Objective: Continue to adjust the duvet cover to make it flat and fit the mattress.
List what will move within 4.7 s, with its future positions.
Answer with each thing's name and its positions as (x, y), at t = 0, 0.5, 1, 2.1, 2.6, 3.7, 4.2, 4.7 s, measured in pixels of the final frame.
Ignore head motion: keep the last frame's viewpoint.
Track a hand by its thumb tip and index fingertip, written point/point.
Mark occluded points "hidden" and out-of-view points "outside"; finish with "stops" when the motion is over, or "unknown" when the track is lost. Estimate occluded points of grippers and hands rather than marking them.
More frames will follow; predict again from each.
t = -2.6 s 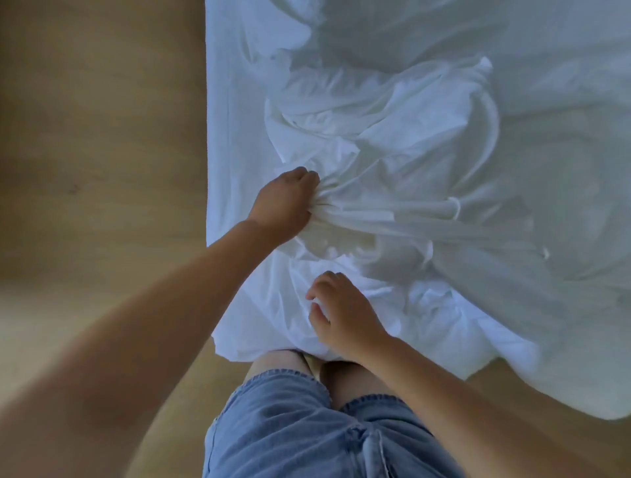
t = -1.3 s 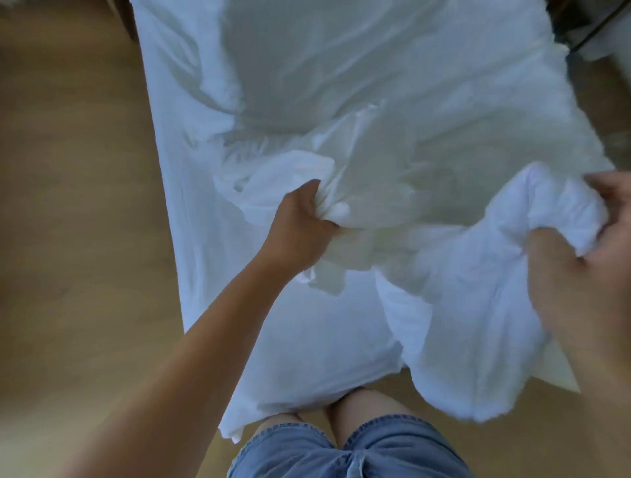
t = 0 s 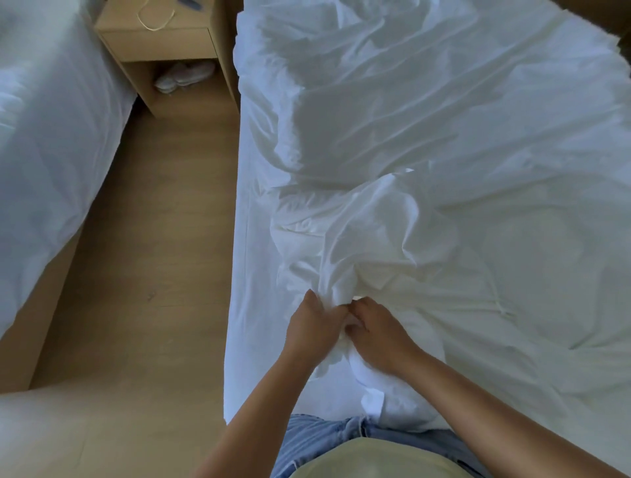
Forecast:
white duvet cover: (434, 177) (418, 175) (415, 181) (454, 187) (426, 227) (318, 364) (298, 367) (332, 378)
white quilted duvet insert: (399, 389) (482, 424) stops
left hand: (344, 300)/(333, 307) (318, 320)/(325, 315) (326, 312)/(305, 334) (337, 217)/(340, 217) (247, 327)/(260, 319) (263, 428)/(260, 428) (175, 424)/(158, 424) (324, 434)/(307, 438)
right hand: (346, 319)/(328, 319) (328, 293)/(321, 306) (332, 304)/(322, 316) (379, 278)/(385, 278) (391, 391)/(373, 379) outside/(287, 476) (297, 465)/(296, 458) outside/(299, 470)

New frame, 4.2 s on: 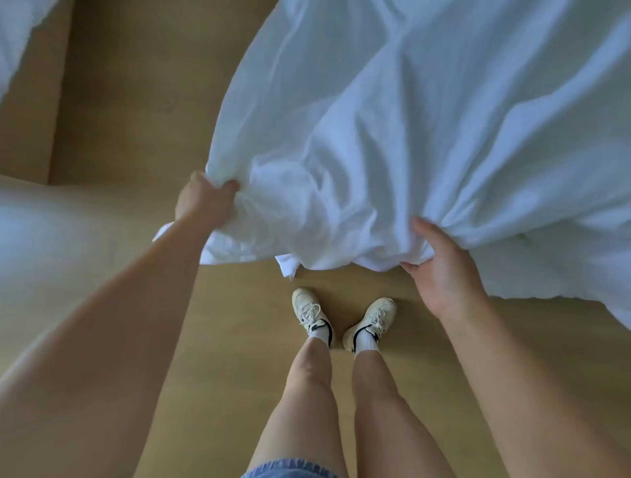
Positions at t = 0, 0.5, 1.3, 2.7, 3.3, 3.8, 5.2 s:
white duvet cover: (424, 108) (475, 125) outside outside outside outside outside
left hand: (234, 184)/(210, 186) (438, 202)/(400, 215) outside outside outside outside outside
right hand: (407, 221)/(412, 209) (401, 248)/(395, 237) outside outside outside outside outside

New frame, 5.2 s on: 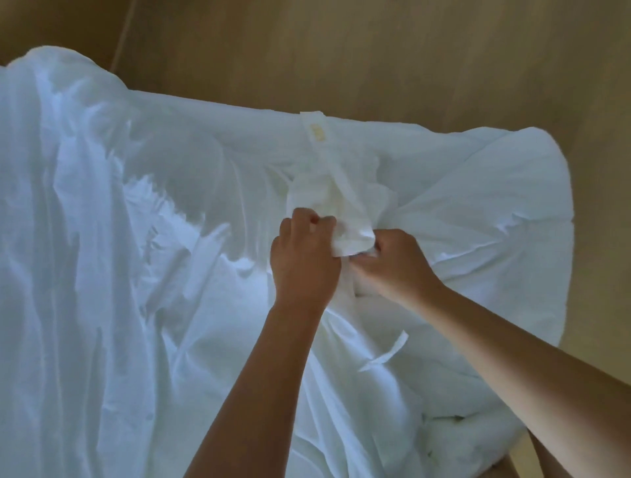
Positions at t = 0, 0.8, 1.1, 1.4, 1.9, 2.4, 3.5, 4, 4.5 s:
white duvet cover: (148, 286) (174, 284) (170, 281) (179, 285) (174, 286) (163, 291) (193, 300) (183, 301) (183, 301)
left hand: (317, 245)/(326, 219) (352, 268)/(357, 267) (370, 264)/(341, 249) (342, 257)/(355, 242) (327, 237)/(315, 221) (365, 274)/(350, 273) (338, 260)/(329, 228) (351, 270)/(334, 267) (358, 263)/(353, 293)
right hand: (353, 255)/(367, 267) (375, 243)/(387, 246) (393, 223)/(388, 207) (384, 260)/(390, 257) (367, 293)/(362, 287) (368, 212)/(374, 209) (393, 314)/(388, 306) (399, 251)/(406, 247) (376, 214)/(396, 218)

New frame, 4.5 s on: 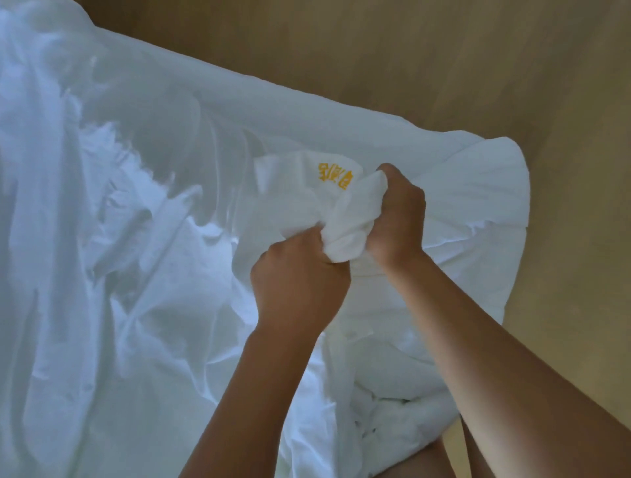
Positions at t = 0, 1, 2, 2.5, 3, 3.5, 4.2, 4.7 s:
white duvet cover: (138, 256) (168, 256) (227, 243) (226, 233) (223, 219) (278, 200) (339, 216) (209, 262)
white quilted duvet insert: (394, 325) (394, 325) (394, 325) (394, 325) (394, 325) (394, 325) (490, 245) (447, 329)
left hand: (330, 239)/(323, 267) (352, 223)/(345, 221) (451, 184)/(364, 180) (431, 220)/(404, 225) (460, 264)/(460, 201) (457, 236)/(437, 236) (472, 257)/(460, 249) (376, 290)/(366, 259)
right hand: (354, 194)/(374, 198) (395, 206)/(404, 203) (416, 188)/(380, 191) (460, 199)/(421, 198) (439, 249)/(427, 243) (453, 215)/(453, 220) (481, 217)/(464, 216) (402, 266)/(404, 264)

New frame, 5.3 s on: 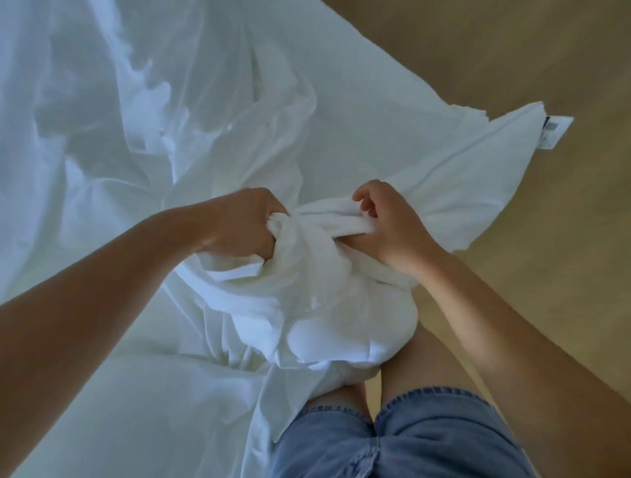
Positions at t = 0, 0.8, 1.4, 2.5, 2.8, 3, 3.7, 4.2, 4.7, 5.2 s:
white duvet cover: (128, 177) outside (30, 193) hidden hidden outside outside outside outside outside
white quilted duvet insert: (370, 301) (391, 321) (375, 297) (175, 429) (156, 397) (186, 367) (253, 332) (250, 331) (225, 338) (239, 328)
left hand: (266, 260)/(276, 258) (259, 246)/(267, 251) (288, 264)/(296, 247) unknown
right hand: (334, 237)/(348, 208) (281, 303)/(354, 321) (362, 228)/(374, 221) (60, 289)/(21, 253) (74, 271)/(63, 217) (82, 273)/(65, 214) (108, 221)/(119, 214) (157, 183)/(162, 184) (145, 228)/(130, 213) (152, 211)/(153, 179)

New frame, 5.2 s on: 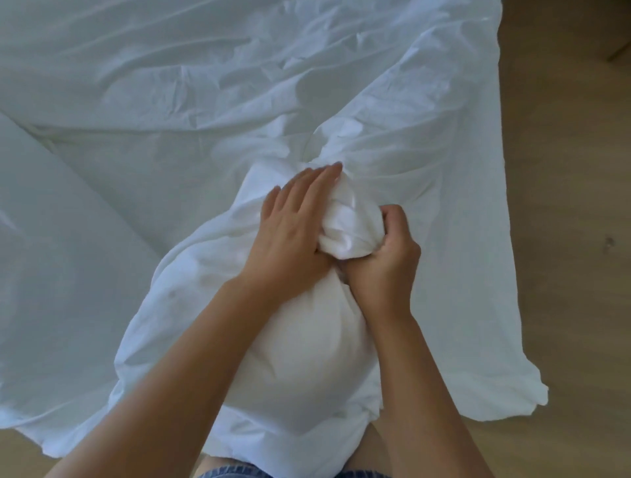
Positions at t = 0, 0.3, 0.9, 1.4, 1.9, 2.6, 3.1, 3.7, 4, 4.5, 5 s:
white duvet cover: (227, 128) (229, 141) (235, 148) (238, 141) (244, 134) (250, 138) (246, 149) (211, 148) (199, 157) (197, 170) (199, 189)
white quilted duvet insert: (306, 365) (310, 379) (312, 389) (311, 392) (326, 380) (330, 386) (339, 405) (320, 434) (332, 418) (330, 442) (323, 441)
left hand: (329, 234)/(334, 178) (341, 255)/(332, 240) (330, 261)/(332, 234) (318, 238)/(318, 214) (340, 260)/(337, 231) (400, 315)/(361, 293) (334, 290)/(330, 273) (356, 269)/(345, 266) (349, 302)/(342, 282) (345, 346)/(332, 315) (332, 345)/(318, 315)
right hand: (334, 230)/(364, 222) (376, 225)/(392, 219) (375, 230)/(405, 221) (346, 267)/(360, 276) (359, 239)/(393, 240) (398, 241)/(405, 239) (376, 267)/(387, 258) (311, 302)/(317, 274) (347, 278)/(338, 298) (332, 305)/(326, 325) (323, 312)/(330, 328)

